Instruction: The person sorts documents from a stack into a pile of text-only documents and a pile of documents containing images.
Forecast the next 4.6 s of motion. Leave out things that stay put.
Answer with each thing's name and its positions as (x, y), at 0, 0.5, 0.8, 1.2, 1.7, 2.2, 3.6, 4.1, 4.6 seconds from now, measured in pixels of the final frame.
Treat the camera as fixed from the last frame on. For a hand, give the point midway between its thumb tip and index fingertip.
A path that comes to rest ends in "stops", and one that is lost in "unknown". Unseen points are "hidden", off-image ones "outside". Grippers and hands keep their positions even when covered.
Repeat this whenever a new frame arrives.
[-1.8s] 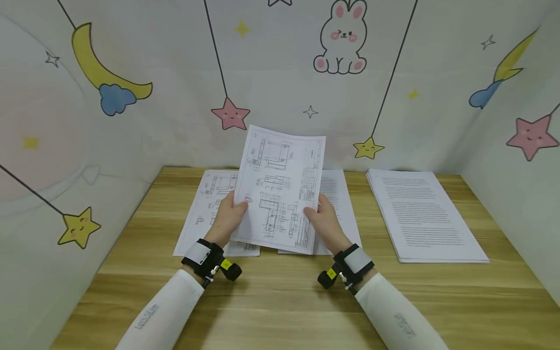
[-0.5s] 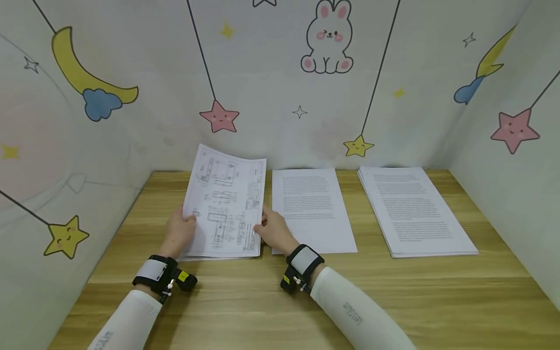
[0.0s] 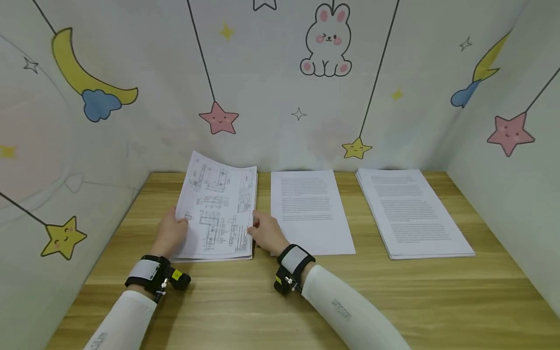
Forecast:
left hand: (179, 212) (182, 215) (183, 216) (185, 219) (184, 219) (190, 216) (267, 209) (291, 215) (313, 221)
right hand: (245, 223) (241, 229) (242, 231) (242, 231) (243, 231) (245, 225) (322, 200) (354, 201) (382, 204)

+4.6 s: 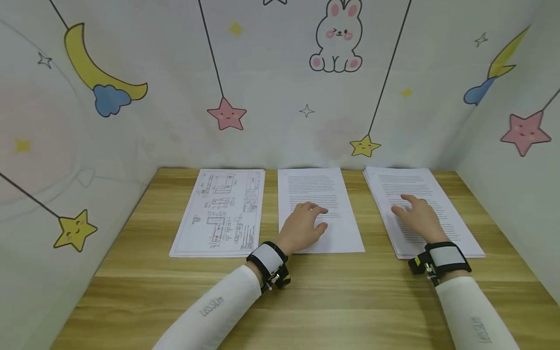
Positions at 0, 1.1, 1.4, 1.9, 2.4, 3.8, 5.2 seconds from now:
text-only printed sheet: (419, 210) (419, 210) (415, 209) (410, 209) (408, 210) stops
left hand: (321, 217) (354, 235) (364, 242) (376, 251) (384, 259) stops
right hand: (390, 201) (424, 219) (420, 219) (412, 224) (423, 211) (419, 213) (417, 209)

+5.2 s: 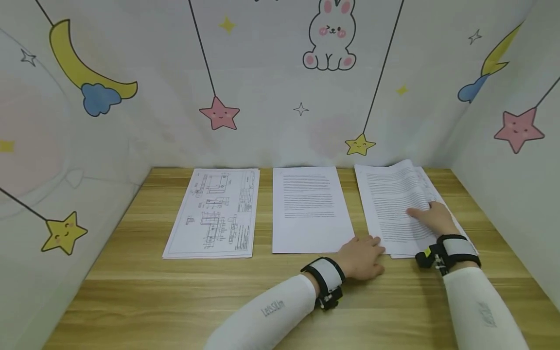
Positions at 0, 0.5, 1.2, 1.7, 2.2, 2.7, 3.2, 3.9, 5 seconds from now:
text-only printed sheet: (400, 207) (399, 203) (361, 196) (333, 196) (320, 193) (315, 199) (314, 203) (312, 207) (312, 208)
left hand: (378, 256) (366, 232) (326, 206) (306, 202) (287, 199) (282, 204) (281, 207) (277, 208) (277, 220)
right hand: (412, 207) (411, 205) (371, 195) (344, 193) (346, 188) (338, 194) (333, 198) (332, 204) (336, 211)

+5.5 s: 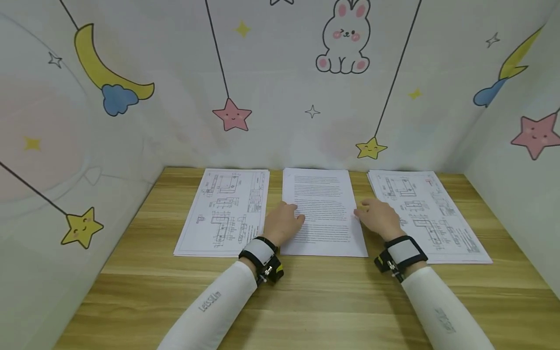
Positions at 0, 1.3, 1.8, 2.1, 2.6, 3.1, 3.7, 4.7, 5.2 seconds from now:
left hand: (295, 211) (355, 229) (356, 237) (357, 240) (362, 245) (366, 249) (384, 259) (392, 257) (388, 254)
right hand: (353, 206) (415, 207) (431, 214) (430, 216) (422, 220) (422, 220) (418, 221) stops

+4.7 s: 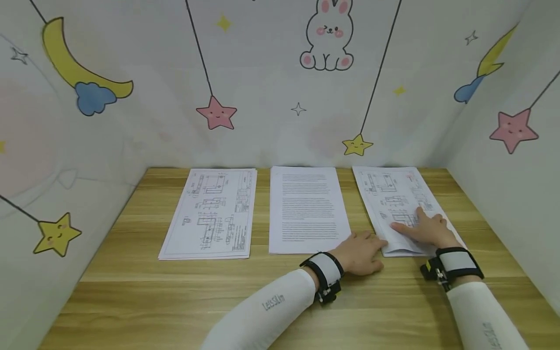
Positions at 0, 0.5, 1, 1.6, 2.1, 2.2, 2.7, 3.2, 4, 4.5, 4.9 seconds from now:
technical drawing sheets with red stamp: (403, 209) (402, 209) (401, 209) (401, 209) (401, 209) (401, 209) (401, 208) (399, 204) (388, 188) (369, 191) (349, 200)
right hand: (401, 216) (402, 216) (412, 207) (412, 215) (412, 215) (413, 215) (410, 211) (411, 205) (398, 193) (381, 195) (362, 199)

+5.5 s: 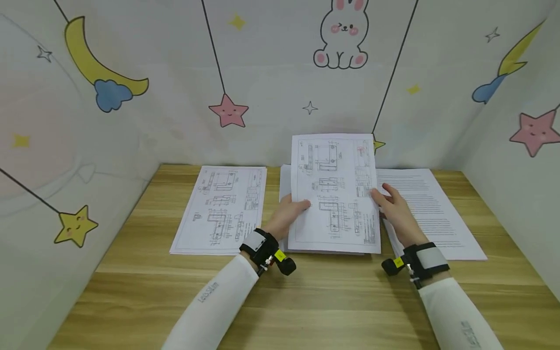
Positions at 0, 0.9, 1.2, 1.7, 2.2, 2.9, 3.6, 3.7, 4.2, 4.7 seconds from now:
technical drawing sheets with red stamp: (334, 193) (300, 200) (293, 200) (264, 199) (237, 200) (219, 206) stops
left hand: (305, 197) (275, 201) (268, 200) (239, 198) (214, 200) (195, 205) (191, 206) (191, 207) (207, 200) (248, 195)
right hand: (372, 185) (324, 188) (313, 195) (288, 198) (269, 204) (249, 220) (248, 227) (248, 225) (276, 214) (317, 197)

